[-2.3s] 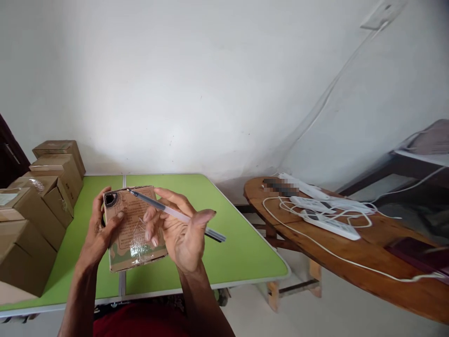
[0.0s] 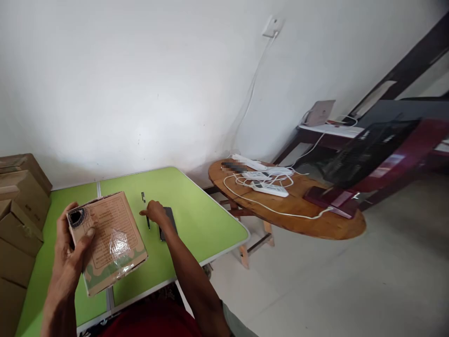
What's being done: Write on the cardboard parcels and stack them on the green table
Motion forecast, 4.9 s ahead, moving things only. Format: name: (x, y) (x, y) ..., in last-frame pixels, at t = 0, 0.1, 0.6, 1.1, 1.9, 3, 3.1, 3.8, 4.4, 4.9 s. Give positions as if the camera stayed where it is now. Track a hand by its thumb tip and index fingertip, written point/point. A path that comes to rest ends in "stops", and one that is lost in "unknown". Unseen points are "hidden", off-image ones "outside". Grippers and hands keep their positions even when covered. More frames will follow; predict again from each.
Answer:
cardboard box with green print: (109, 242) (109, 242) (108, 242) (109, 241) (124, 235) (108, 242) (108, 241) (110, 241) (86, 263) (110, 186)
black smartphone: (169, 222) (169, 222) (169, 222) (166, 221) (89, 265) (181, 225) (181, 223) (170, 230) stops
left hand: (91, 223)/(77, 205) (91, 222)/(77, 205) (92, 221)/(77, 205) (92, 222)/(77, 204) (86, 239)/(78, 211) (94, 222)/(78, 204) stops
right hand: (141, 214)/(146, 214) (141, 215)/(146, 212) (155, 223)/(164, 215) (160, 234)/(168, 226) (86, 304)/(90, 259) (175, 233)/(174, 228) (175, 231)/(174, 227) (171, 234)/(175, 234) (124, 246)/(91, 272) (121, 202)/(120, 180)

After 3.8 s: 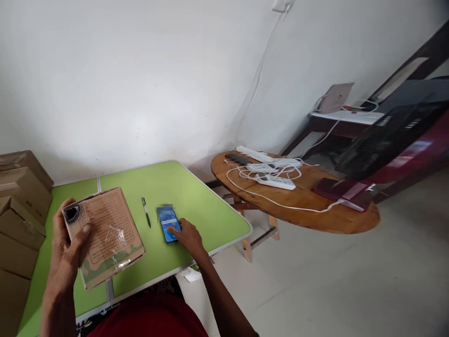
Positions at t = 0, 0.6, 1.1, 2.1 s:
cardboard box with green print: (105, 236) (82, 258) (107, 181) (157, 153)
right hand: (169, 228)/(174, 228) (119, 241)/(88, 266) (117, 198)/(116, 176) (164, 167)/(167, 159)

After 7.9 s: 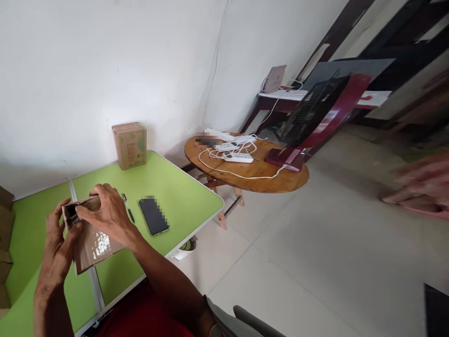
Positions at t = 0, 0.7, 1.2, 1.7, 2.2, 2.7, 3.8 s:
black and clear pen: (128, 208) (124, 203) (122, 205) (104, 214) (105, 214) (119, 203) (122, 217)
left hand: (80, 218)/(69, 202) (76, 217)/(65, 200) (76, 222)/(64, 204) (84, 227)/(71, 205) (82, 228)/(69, 206) (79, 229)/(65, 208) (72, 226)/(58, 207)
right hand: (71, 212)/(87, 199) (122, 206)/(126, 210) (115, 206)/(118, 210) (85, 224)/(90, 217) (84, 227)/(90, 222) (98, 207)/(106, 210) (127, 222)/(128, 217)

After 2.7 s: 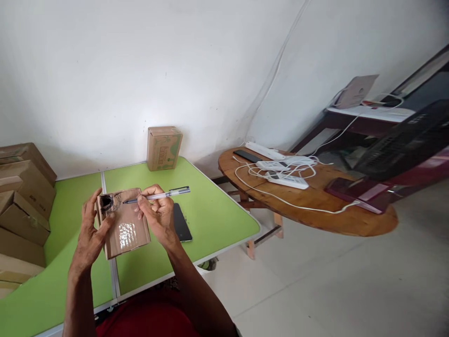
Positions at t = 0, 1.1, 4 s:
plain taped cardboard box: (125, 223) (120, 220) (111, 225)
black and clear pen: (157, 196) (146, 212) hidden
black smartphone: (181, 224) (181, 224) (147, 227)
right hand: (135, 196)/(140, 200) (149, 217)/(150, 213) (148, 240)/(140, 221)

